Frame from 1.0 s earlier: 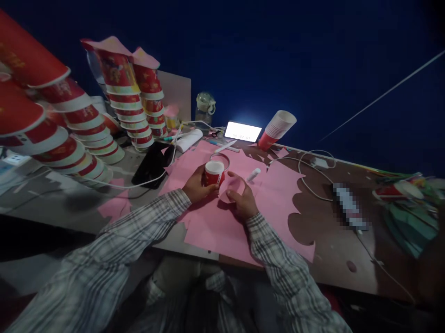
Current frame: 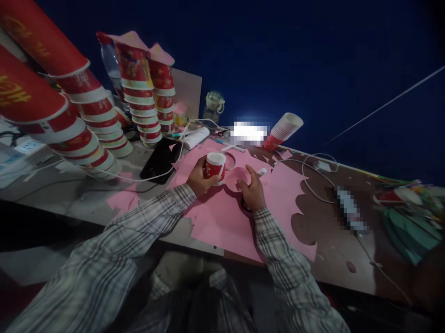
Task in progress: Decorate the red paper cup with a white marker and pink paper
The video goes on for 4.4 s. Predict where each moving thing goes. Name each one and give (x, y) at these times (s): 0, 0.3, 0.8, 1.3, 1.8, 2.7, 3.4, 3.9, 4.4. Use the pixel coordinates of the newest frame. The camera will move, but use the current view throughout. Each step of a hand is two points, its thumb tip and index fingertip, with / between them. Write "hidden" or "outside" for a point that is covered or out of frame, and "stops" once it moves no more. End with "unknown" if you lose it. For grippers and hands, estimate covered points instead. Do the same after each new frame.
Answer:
red paper cup: (215, 166) (214, 165) (211, 164) (226, 180) (228, 184) (229, 186) (231, 185) (231, 184) (228, 182)
pink paper circle: (238, 179) (239, 180) (227, 167) stops
left hand: (221, 176)/(215, 159) (219, 174)/(212, 157) (217, 172)/(210, 155) (230, 193)/(228, 169) (230, 197)/(230, 174) (231, 197)/(229, 174) (232, 201)/(234, 176) (233, 199)/(233, 177) (231, 190)/(229, 173)
right hand: (239, 179)/(245, 165) (241, 179)/(244, 165) (239, 178)/(235, 170) (242, 181)/(238, 178) (243, 185)/(239, 185) (260, 172)/(260, 173) (261, 180)/(254, 173) (259, 181)/(255, 172) (257, 183)/(253, 173)

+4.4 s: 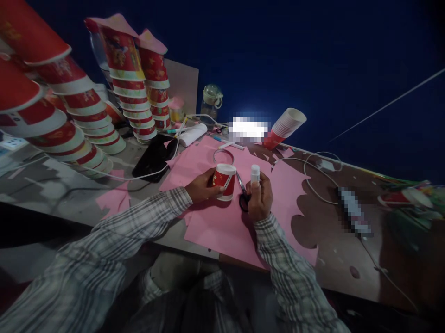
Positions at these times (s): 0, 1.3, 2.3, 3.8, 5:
red paper cup: (225, 181) (225, 184) (226, 186) (231, 196) (232, 205)
white glue stick: (255, 179) (251, 178) (269, 170) (257, 171) (255, 170)
left hand: (227, 190)/(226, 172) (227, 195)/(227, 172) (226, 199)/(230, 175) (229, 215)/(237, 186) (227, 226)/(238, 193)
right hand: (255, 182)/(251, 173) (251, 180)/(253, 173) (275, 172)/(273, 165) (254, 178)/(258, 174) (229, 179)/(226, 174)

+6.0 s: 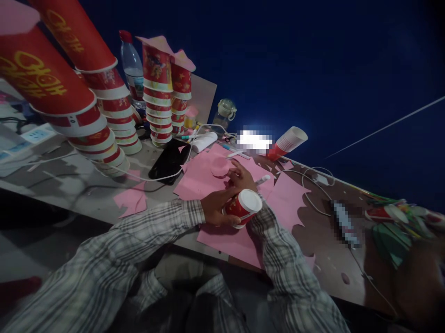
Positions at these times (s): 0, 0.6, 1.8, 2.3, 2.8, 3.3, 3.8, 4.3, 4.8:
red paper cup: (244, 205) (239, 194) (209, 156) (203, 153) (202, 153) (207, 157) (212, 163) stops
pink paper circle: (220, 166) (220, 166) (220, 166) (220, 166) (220, 166) (235, 179) (237, 181) (240, 186) (240, 185)
white marker: (235, 154) hidden (246, 170) (232, 160) (231, 159) (260, 176) (259, 177) (264, 177) (260, 179)
left hand: (241, 225)/(249, 195) (238, 213)/(240, 178) (216, 165)/(203, 143) (208, 164)/(197, 143) (207, 164)/(196, 144) (211, 168)/(201, 145) (220, 172)/(220, 158) (233, 180)/(228, 178) (235, 185)/(236, 184)

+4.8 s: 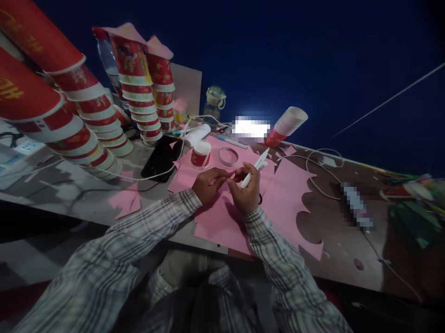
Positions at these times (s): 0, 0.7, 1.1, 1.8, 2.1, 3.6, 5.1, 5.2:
pink paper circle: (229, 176) (226, 174) (224, 176) (226, 185) (223, 173) (223, 180) (221, 188) (221, 189)
white marker: (254, 167) (256, 169) (259, 168) (249, 166) (251, 167) (249, 167) (246, 166) (246, 165)
left hand: (228, 177)/(230, 175) (224, 173)/(226, 174) (228, 175)/(228, 175) (230, 174)/(221, 183) (223, 168)/(220, 171) (227, 173)/(222, 177) (227, 178)/(223, 178) (227, 181)/(225, 179)
right hand: (230, 178)/(243, 164) (237, 177)/(246, 166) (235, 178)/(245, 166) (237, 176)/(239, 165) (235, 178)/(242, 163) (235, 178)/(236, 166) (246, 174)/(237, 164) (245, 172)/(237, 162)

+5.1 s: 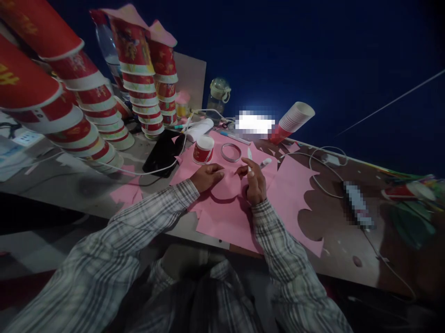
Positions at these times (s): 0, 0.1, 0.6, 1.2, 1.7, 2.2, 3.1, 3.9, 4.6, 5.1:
pink paper circle: (227, 185) (226, 186) (226, 192) (226, 192) (225, 190) (225, 182) (219, 182) (223, 177) (223, 178) (223, 182)
white marker: (250, 163) (249, 162) (247, 157) (240, 156) (241, 155) (243, 163) (219, 194) (245, 173) (239, 173) (249, 154)
left hand: (230, 175)/(226, 174) (230, 177)/(227, 175) (232, 184)/(231, 178) (231, 184)/(230, 178) (230, 181)/(229, 176) (221, 175)/(225, 164) (218, 169)/(221, 167) (221, 156)/(227, 172) (228, 177)/(224, 165) (222, 177)/(223, 163)
right hand: (250, 170)/(240, 160) (248, 168)/(239, 158) (238, 167)/(238, 156) (233, 161)/(232, 153) (235, 162)/(235, 152) (236, 176)/(236, 159) (212, 208)/(212, 183) (235, 182)/(234, 165) (231, 181)/(230, 165) (241, 164)/(246, 145)

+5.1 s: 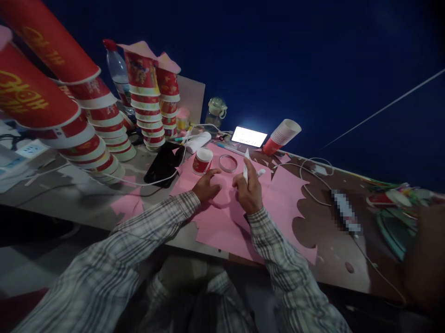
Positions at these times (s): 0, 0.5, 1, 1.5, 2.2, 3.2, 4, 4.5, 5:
pink paper circle: (222, 191) (220, 188) (219, 188) (220, 189) (220, 190) (220, 190) (222, 190) (228, 181) (227, 177)
white marker: (246, 166) (238, 150) (231, 145) (229, 143) (231, 143) hidden (237, 149) stops
left hand: (221, 187)/(221, 173) (217, 180)/(219, 171) (217, 181)/(221, 173) (217, 180)/(221, 173) (217, 181)/(220, 173) (217, 181)/(221, 173) (219, 182)/(222, 173) (228, 180)/(225, 175) (231, 186)/(225, 187)
right hand: (239, 175)/(243, 157) (232, 150)/(234, 145) (231, 148)/(231, 144) (230, 147)/(230, 143) (231, 146)/(231, 143) (226, 146)/(228, 142) (233, 171)/(232, 167) (235, 182)/(237, 182) (232, 184)/(234, 184)

